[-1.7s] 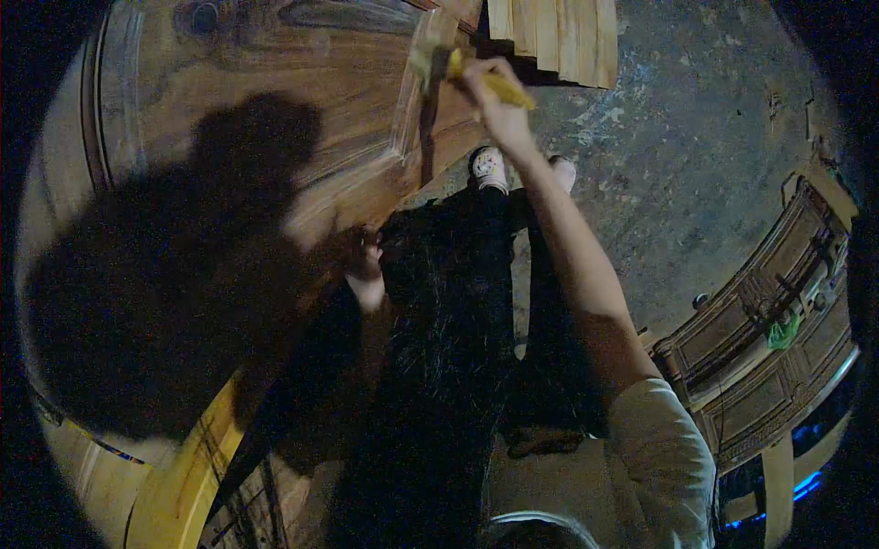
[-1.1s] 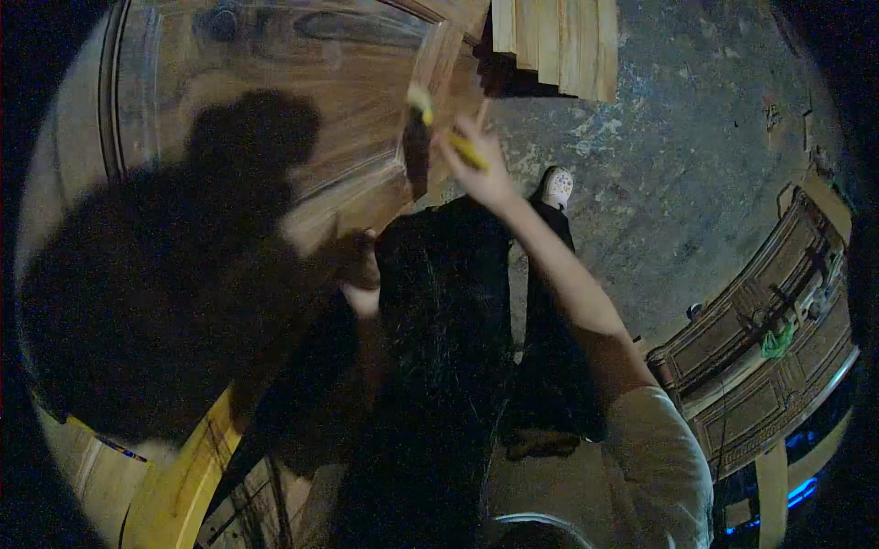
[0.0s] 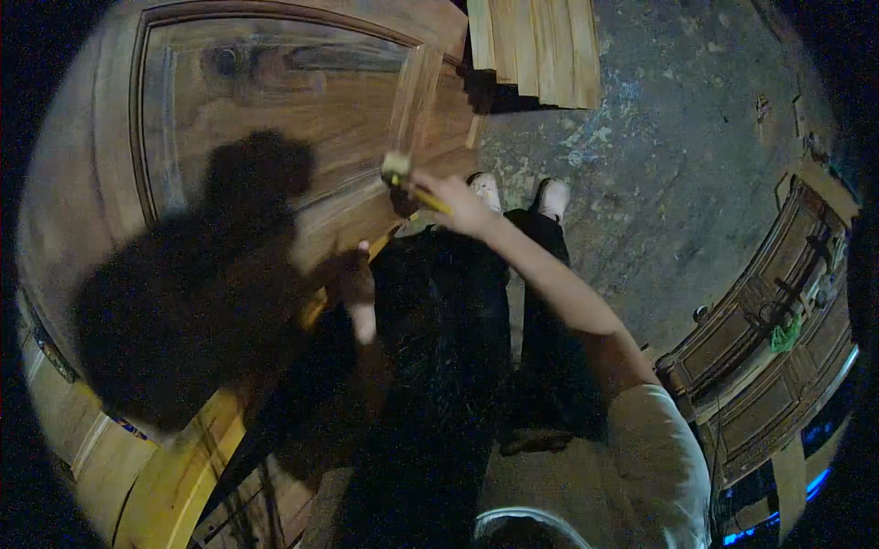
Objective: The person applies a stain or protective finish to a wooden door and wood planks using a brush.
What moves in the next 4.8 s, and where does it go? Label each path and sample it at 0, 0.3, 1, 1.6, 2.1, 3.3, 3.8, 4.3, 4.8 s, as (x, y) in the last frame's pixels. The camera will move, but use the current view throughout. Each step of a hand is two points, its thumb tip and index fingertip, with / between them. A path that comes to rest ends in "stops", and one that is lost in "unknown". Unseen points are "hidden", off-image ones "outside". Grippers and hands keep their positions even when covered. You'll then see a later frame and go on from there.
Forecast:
small yellow-handled paintbrush: (413, 188) (444, 71) (268, 47) (398, 68) (384, 58) (216, 84) (294, 97) (297, 112) (346, 198)
left hand: (363, 246)/(353, 243) (364, 242)/(353, 237) (331, 297)/(325, 281) (284, 308)/(298, 306) (285, 300)/(318, 305) (284, 300)/(320, 309) (287, 302)/(318, 314) (286, 308)/(301, 297) (286, 301)/(309, 302)
right hand: (426, 208)/(406, 179) (455, 84)/(434, 54) (253, 69)/(264, 48) (397, 81)/(392, 68) (382, 68)/(371, 56) (247, 131)/(200, 106) (326, 155)/(293, 134) (297, 138)/(298, 127) (339, 212)/(335, 206)

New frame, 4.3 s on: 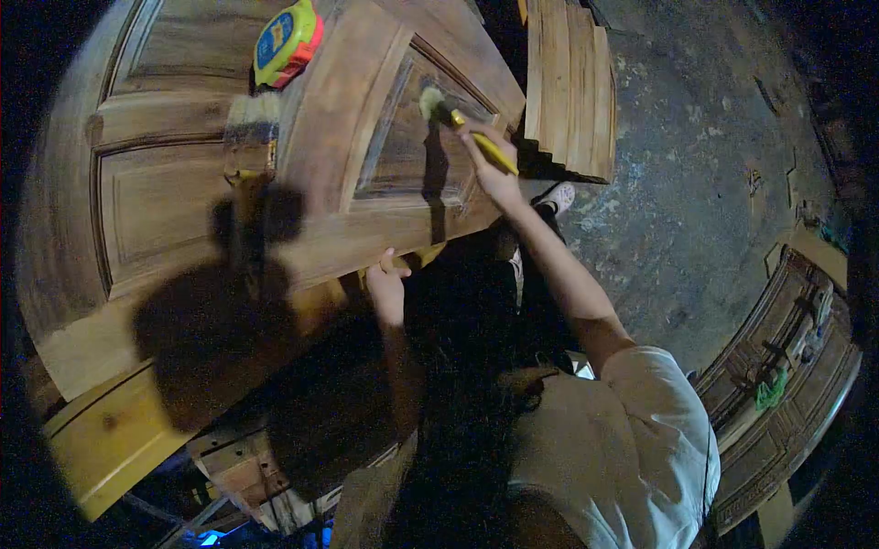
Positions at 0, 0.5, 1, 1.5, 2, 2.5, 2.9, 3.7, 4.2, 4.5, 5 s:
small yellow-handled paintbrush: (466, 128) (461, 184) (456, 203) (466, 202) (473, 197) (483, 191) (466, 182) (473, 169) (483, 170) (427, 176) (420, 159)
left hand: (388, 250)/(394, 251) (385, 248)/(395, 259) (380, 250)/(391, 268) (385, 254)/(388, 266) (384, 258)/(384, 265) (384, 256)/(377, 257) (384, 257)/(381, 257) (378, 267)/(377, 256) stops
right hand: (463, 139)/(462, 134) (456, 190)/(452, 187) (450, 208)/(447, 206) (459, 208)/(459, 203) (466, 201)/(465, 198) (478, 192)/(475, 190) (464, 188)/(461, 186) (469, 172)/(466, 169) (477, 172)/(475, 170) (421, 189)/(419, 185) (417, 170)/(415, 164)

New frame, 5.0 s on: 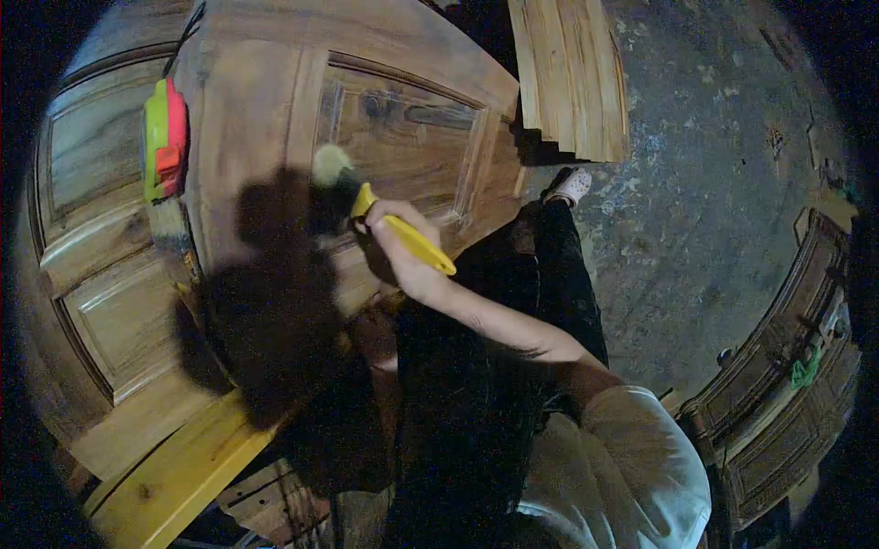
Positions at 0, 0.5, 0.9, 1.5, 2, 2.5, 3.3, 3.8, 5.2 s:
small yellow-handled paintbrush: (376, 210) (396, 203) (466, 176) (397, 166) (439, 169) (461, 159) (368, 182) (372, 182) (365, 186)
left hand: (374, 304)/(376, 298) (374, 301)/(379, 297) (376, 301)/(382, 299) (378, 301)/(384, 299) (379, 298)/(386, 299) (376, 295)/(386, 299) (373, 291)/(380, 292) (380, 284)/(392, 296) (380, 283)/(394, 293)
right hand: (374, 225)/(371, 217) (395, 223)/(390, 216) (459, 182)/(457, 178) (399, 181)/(394, 174) (432, 176)/(430, 172) (454, 167)/(453, 160) (364, 203)/(357, 186) (410, 227)/(372, 202) (385, 198)/(353, 189)

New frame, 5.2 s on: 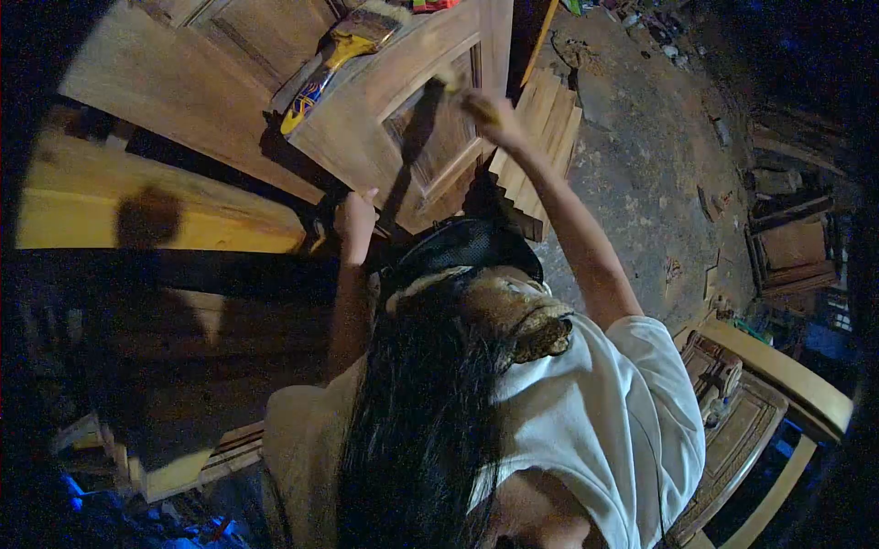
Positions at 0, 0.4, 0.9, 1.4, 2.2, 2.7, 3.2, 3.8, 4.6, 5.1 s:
small yellow-handled paintbrush: (464, 97) (467, 90) (434, 131) (435, 170) (435, 155) (442, 149) (449, 132) (426, 154) (432, 129) (444, 119)
right hand: (466, 110)/(458, 94) (473, 101)/(462, 93) (451, 142)/(432, 123) (441, 175)/(431, 171) (437, 167)/(422, 156) (452, 161)/(442, 156) (457, 146)/(445, 135) (440, 164)/(427, 161) (444, 137)/(439, 125) (449, 124)/(443, 120)

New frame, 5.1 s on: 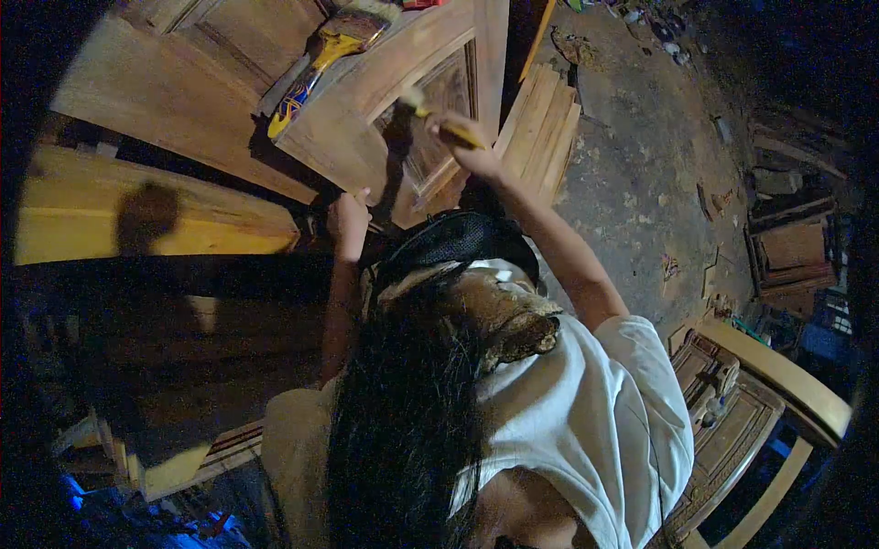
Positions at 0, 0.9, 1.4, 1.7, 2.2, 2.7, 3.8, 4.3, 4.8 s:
small yellow-handled paintbrush: (435, 118) (422, 133) (422, 146) (468, 92) (461, 68) (454, 78) (393, 155) (362, 152) (404, 171)
left hand: (367, 189)/(362, 211) (368, 189)/(362, 210) (365, 189)/(361, 209) (365, 188)/(361, 207) (357, 194)/(356, 211) (332, 176)/(325, 179) (335, 176)/(322, 168) (362, 169)/(353, 153) (387, 172)/(390, 157)
right hand: (441, 123)/(434, 119) (439, 142)/(427, 134) (433, 149)/(423, 146) (467, 106)/(460, 95) (450, 93)/(448, 82) (447, 101)/(440, 95) (408, 166)/(393, 148) (426, 188)/(425, 159) (486, 190)/(477, 178)

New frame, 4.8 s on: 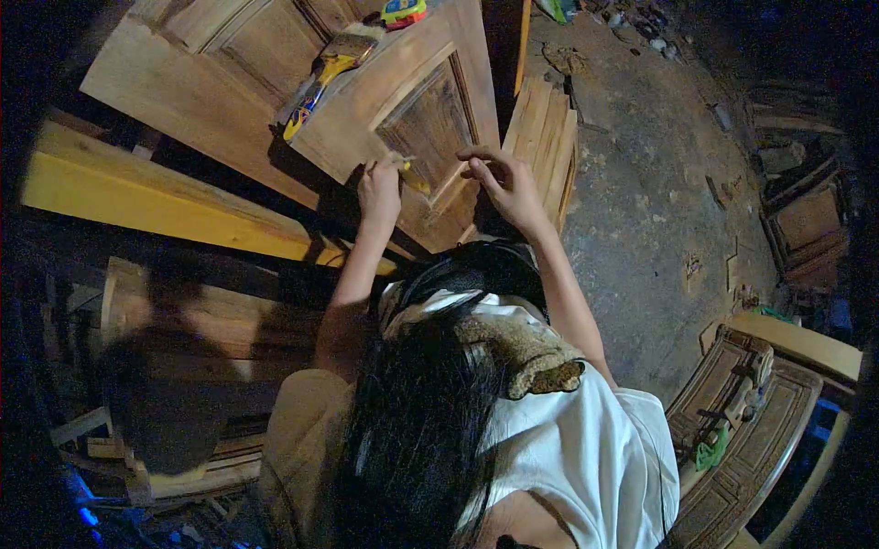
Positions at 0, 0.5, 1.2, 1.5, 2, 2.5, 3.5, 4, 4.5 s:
small yellow-handled paintbrush: (407, 170) (393, 175) (395, 190) (339, 153) (373, 161) (391, 194) (384, 207) (362, 197) (363, 181)
left hand: (391, 172)/(393, 159) (380, 175)/(389, 155) (385, 187)/(387, 182) (342, 153)/(339, 129) (371, 162)/(366, 162) (381, 190)/(389, 175) (376, 206)/(381, 191) (349, 191)/(356, 171) (359, 181)/(362, 164)
right hand: (473, 163)/(465, 157) (480, 163)/(470, 158) (461, 179)/(451, 173) (460, 186)/(449, 186) (470, 182)/(461, 180) (462, 180)/(451, 179) (473, 179)/(463, 180) (472, 175)/(459, 176) (530, 193)/(519, 191)

